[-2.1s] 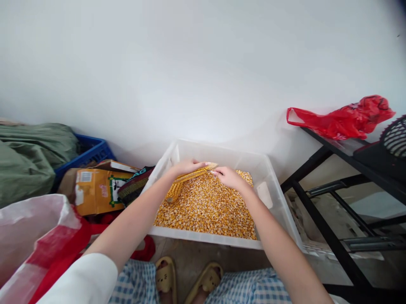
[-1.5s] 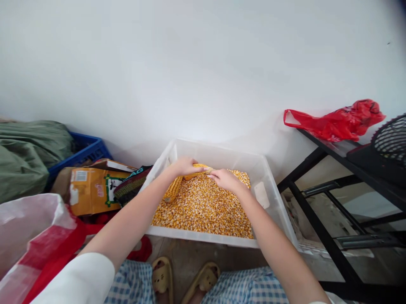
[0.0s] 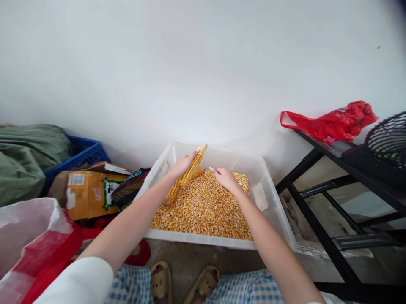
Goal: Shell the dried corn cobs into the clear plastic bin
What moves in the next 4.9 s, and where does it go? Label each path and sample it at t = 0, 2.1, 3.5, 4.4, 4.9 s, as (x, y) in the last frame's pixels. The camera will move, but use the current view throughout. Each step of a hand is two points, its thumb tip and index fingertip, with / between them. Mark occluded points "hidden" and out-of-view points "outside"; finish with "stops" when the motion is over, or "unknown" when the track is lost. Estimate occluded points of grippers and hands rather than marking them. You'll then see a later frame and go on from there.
dried yellow corn cob: hidden (209, 178) (209, 176) (208, 176) (205, 161)
small green-handled shelling tool: (211, 170) (217, 192) stops
right hand: (212, 169)/(214, 179) (217, 160)/(214, 160) (210, 165)/(212, 158) (209, 170)/(212, 157) (213, 161)/(205, 161)

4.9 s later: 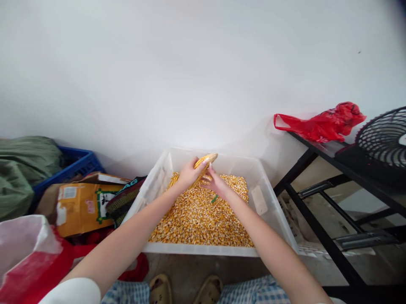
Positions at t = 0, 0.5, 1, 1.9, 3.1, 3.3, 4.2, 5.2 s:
dried yellow corn cob: (201, 167) (200, 172) (204, 170) (202, 173) (197, 181) (196, 180) (196, 181) (192, 173)
left hand: (204, 161)/(204, 166) (202, 160)/(204, 167) (208, 168)/(204, 173) (194, 156)/(205, 161) (197, 159)/(199, 164) (195, 158)/(196, 164) (194, 158)/(195, 162) (189, 154)/(193, 160)
right hand: (210, 167)/(202, 166) (210, 167)/(202, 169) (212, 171)/(205, 171) (203, 172)/(204, 165) (202, 174)/(195, 173) (197, 178)/(194, 175) (196, 179)/(194, 177) (195, 180)/(198, 172)

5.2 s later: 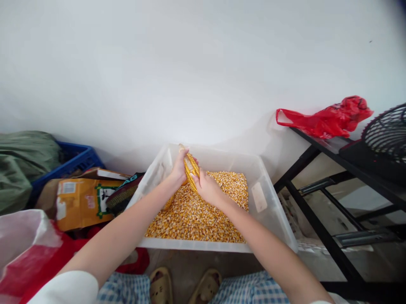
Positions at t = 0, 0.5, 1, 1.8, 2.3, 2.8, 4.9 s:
left hand: (188, 149)/(192, 156) (180, 147)/(185, 153) unknown
right hand: (194, 176)/(197, 168) (199, 171)/(194, 167) (201, 171)/(193, 168) (200, 175)/(192, 170) (198, 174)/(194, 176) (199, 173)/(192, 173) (202, 171)/(196, 172)

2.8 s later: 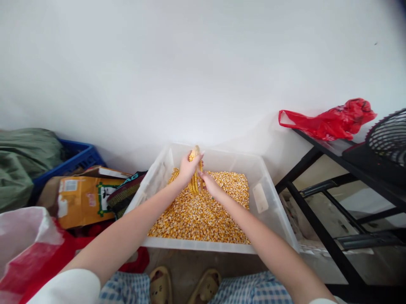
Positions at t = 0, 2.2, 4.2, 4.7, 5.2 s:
dried yellow corn cob: (195, 171) (196, 176) (201, 186) (200, 185) (203, 182)
left hand: (202, 155)/(199, 156) (194, 155)/(193, 157) unknown

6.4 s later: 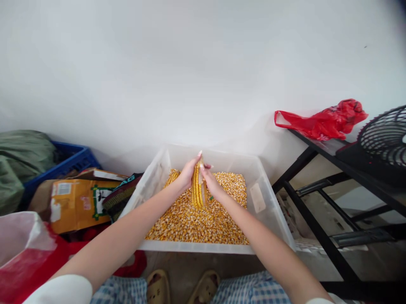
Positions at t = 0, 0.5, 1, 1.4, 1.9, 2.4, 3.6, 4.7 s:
dried yellow corn cob: (198, 182) (209, 176) (214, 170) stops
left hand: (201, 155)/(210, 165) (210, 173)/(211, 161) (216, 184)/(215, 175) (217, 185)/(217, 174) (216, 185)/(217, 180) (214, 182)/(216, 174) stops
right hand: (203, 168)/(195, 168) (219, 161)/(212, 160) (224, 159)/(218, 160) (223, 158)/(220, 160) (217, 160)/(218, 158) (223, 157)/(217, 156) (217, 161)/(217, 157) (213, 168)/(216, 158)

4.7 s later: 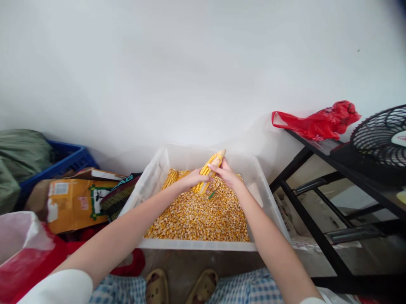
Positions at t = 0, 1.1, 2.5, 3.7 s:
dried yellow corn cob: (210, 171) (206, 167) (204, 166) (191, 163)
left hand: (212, 180)/(214, 176) (205, 160)/(212, 167) (202, 160)/(208, 161) (193, 156)/(196, 156)
right hand: (211, 167)/(215, 157) (213, 163)/(211, 157) (204, 165)/(202, 160) (196, 172)/(198, 164)

